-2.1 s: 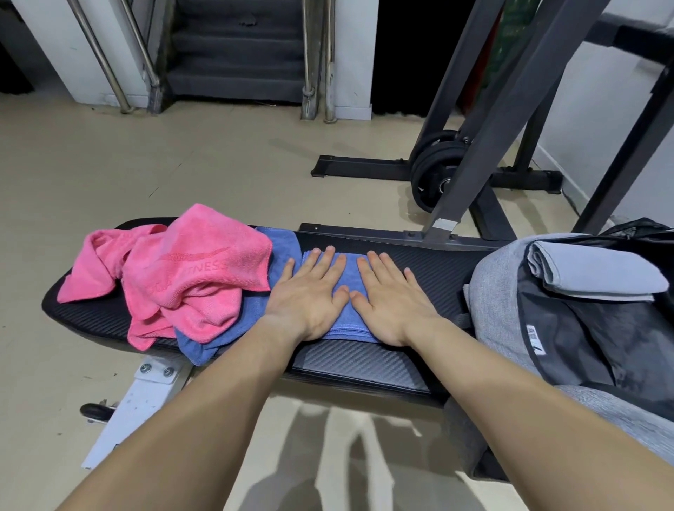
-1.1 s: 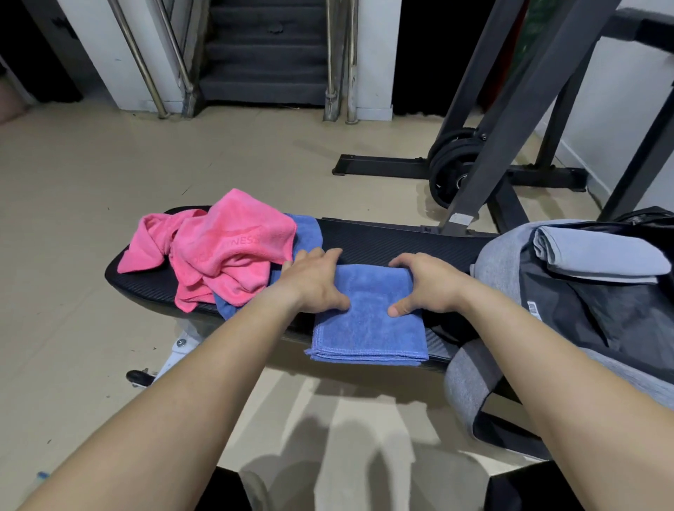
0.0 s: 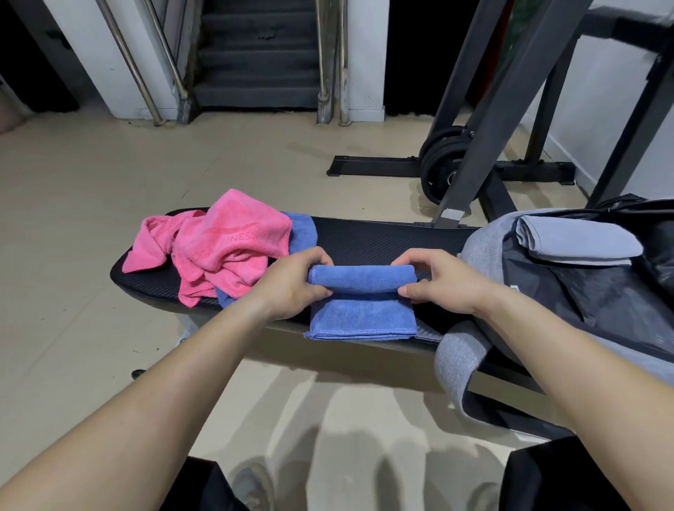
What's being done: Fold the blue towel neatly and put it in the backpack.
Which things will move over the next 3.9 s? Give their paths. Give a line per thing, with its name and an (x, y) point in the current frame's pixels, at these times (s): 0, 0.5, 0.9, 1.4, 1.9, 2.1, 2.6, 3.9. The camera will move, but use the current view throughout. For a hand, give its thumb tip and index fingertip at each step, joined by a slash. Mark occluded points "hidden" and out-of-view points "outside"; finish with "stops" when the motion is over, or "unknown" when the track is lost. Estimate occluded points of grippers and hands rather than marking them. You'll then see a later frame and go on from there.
folded blue towel: (362, 300) (365, 295) (363, 297) (370, 301) (367, 311) (373, 323) (371, 316) (527, 280)
left hand: (327, 292)/(328, 277) (323, 313)/(326, 297) (343, 298)/(326, 305) (364, 274)/(356, 278) (351, 268)/(350, 267) (352, 272)/(349, 257) (352, 273)/(348, 258) (583, 273)/(552, 249)
right hand: (402, 292)/(395, 280) (407, 315)/(399, 301) (374, 306)/(395, 309) (382, 287)/(399, 301) (373, 267)/(376, 271) (369, 271)/(375, 259) (368, 272)/(372, 258) (634, 274)/outside

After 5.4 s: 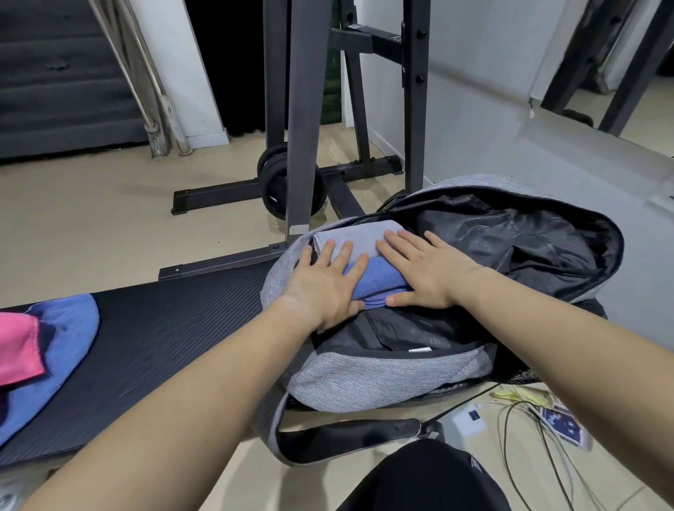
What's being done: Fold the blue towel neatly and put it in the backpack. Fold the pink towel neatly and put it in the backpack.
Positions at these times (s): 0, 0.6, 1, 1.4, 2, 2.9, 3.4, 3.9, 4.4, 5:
pink towel: (18, 348) (18, 348) (18, 348) (18, 348) (30, 337) (41, 331) (56, 325) (104, 300) (120, 324) (88, 244)
left hand: (366, 298)/(363, 249) (366, 296)/(356, 250) (247, 314)/(235, 273) outside outside outside outside outside (28, 282)/(24, 284) outside
right hand: (381, 298)/(381, 239) (383, 291)/(382, 240) (306, 294)/(317, 251) (82, 382)/(96, 318) outside outside outside (38, 204)/(57, 218) outside/(28, 256) outside

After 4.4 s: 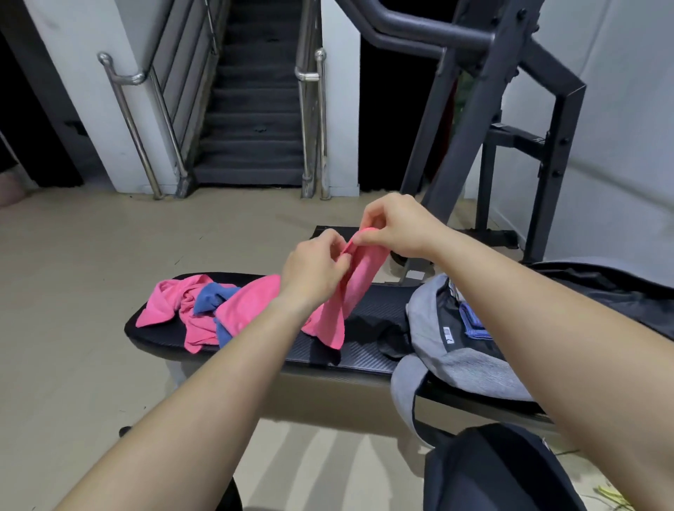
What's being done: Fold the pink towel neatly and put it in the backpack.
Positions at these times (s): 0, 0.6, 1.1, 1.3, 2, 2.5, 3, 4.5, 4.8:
pink towel: (321, 297) (332, 244) (339, 246) (346, 268) (343, 349) (350, 343) (343, 349) (362, 331) (368, 338)
left hand: (347, 253)/(343, 254) (275, 193)/(279, 200) (254, 87)/(258, 93) (276, 153)/(276, 153) (334, 291)/(332, 285) (311, 317)/(311, 317) (333, 296)/(334, 294) (316, 297)/(314, 294) (324, 308)/(335, 301)
right hand: (352, 241)/(363, 242) (425, 134)/(430, 140) (456, 95)/(450, 99) (452, 160)/(443, 161) (331, 302)/(321, 285) (380, 272)/(380, 276) (331, 299)/(332, 292) (362, 287)/(360, 283) (349, 292)/(351, 283)

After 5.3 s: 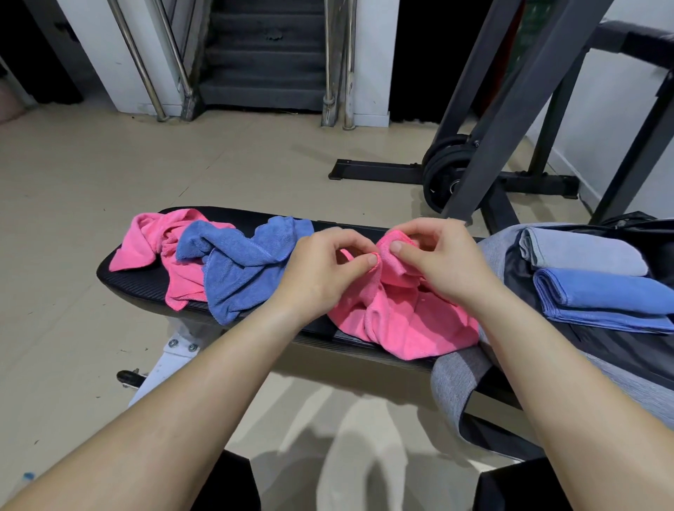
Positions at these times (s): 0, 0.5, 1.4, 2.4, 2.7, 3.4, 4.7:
pink towel: (402, 306) (403, 309) (403, 313) (450, 198) (395, 211) (378, 236) (351, 268)
left hand: (374, 260)/(378, 257) (382, 255)/(380, 252) (379, 265)/(374, 263) (338, 260)/(323, 256) (268, 205)/(263, 184) (233, 130)/(229, 135) (259, 160)/(249, 167)
right hand: (391, 246)/(387, 243) (386, 251)/(384, 250) (388, 250)/(386, 253) outside (549, 8)/(533, 25) (548, 63)/(529, 78) (471, 171)/(459, 173)

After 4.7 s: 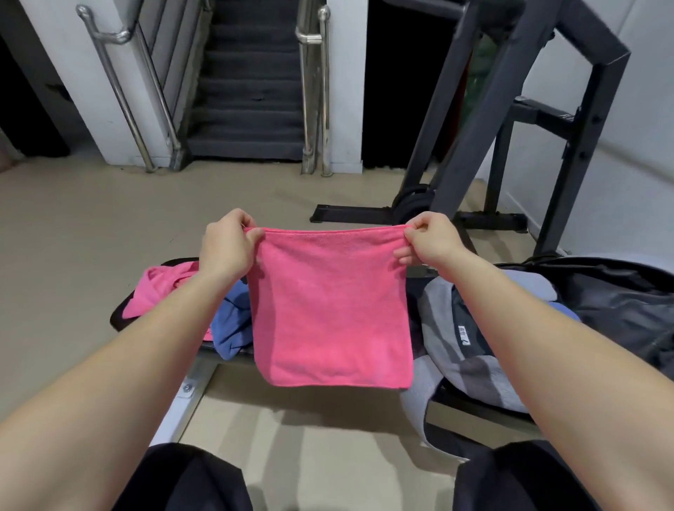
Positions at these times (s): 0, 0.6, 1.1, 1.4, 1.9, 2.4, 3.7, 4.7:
pink towel: (331, 307) (331, 208) (338, 292) (337, 301) (340, 323) (340, 335) (340, 340) (352, 335)
left hand: (259, 228)/(252, 234) (240, 173)/(237, 179) (248, 186)/(238, 191) (273, 233)/(265, 237) (270, 293)/(264, 296) (275, 364)/(269, 364) (290, 359)/(270, 366) (278, 334)/(285, 316)
right hand: (414, 231)/(406, 233) (428, 177)/(420, 176) (423, 183)/(419, 190) (406, 231)/(404, 237) (413, 269)/(414, 283) (408, 334)/(408, 318) (403, 362)/(406, 351) (313, 368)/(305, 362)

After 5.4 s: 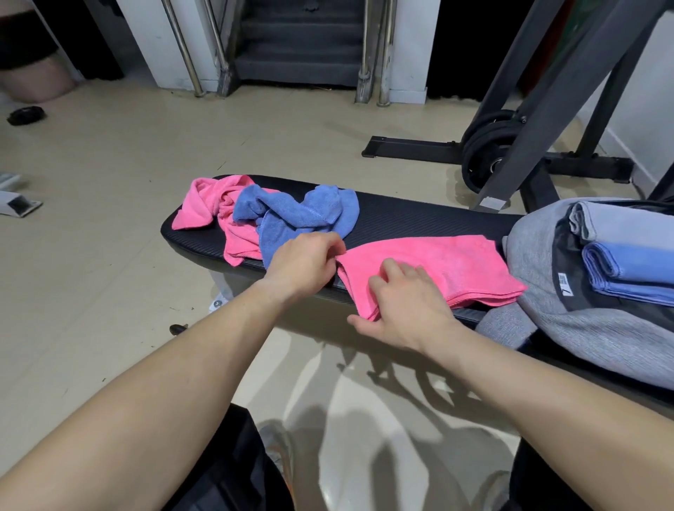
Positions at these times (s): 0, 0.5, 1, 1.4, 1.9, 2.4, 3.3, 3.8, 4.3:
pink towel: (434, 272) (433, 270) (431, 271) (433, 271) (408, 271) (396, 258) (397, 254) (403, 245) (397, 218)
left hand: (331, 259)/(342, 254) (344, 255)/(344, 254) (325, 243)/(331, 240) (341, 257)/(341, 254) (362, 227)/(347, 215) (344, 243)/(333, 246) (357, 101)/(348, 94) (381, 154)/(371, 153) (373, 163)/(371, 157)
right hand: (352, 321)/(381, 295) (387, 294)/(367, 272) (384, 310)/(366, 282) (371, 290)/(369, 286) (359, 235)/(352, 228) (370, 205)/(373, 210) (491, 100)/(494, 114) (459, 159)/(462, 165) (454, 180)/(443, 172)

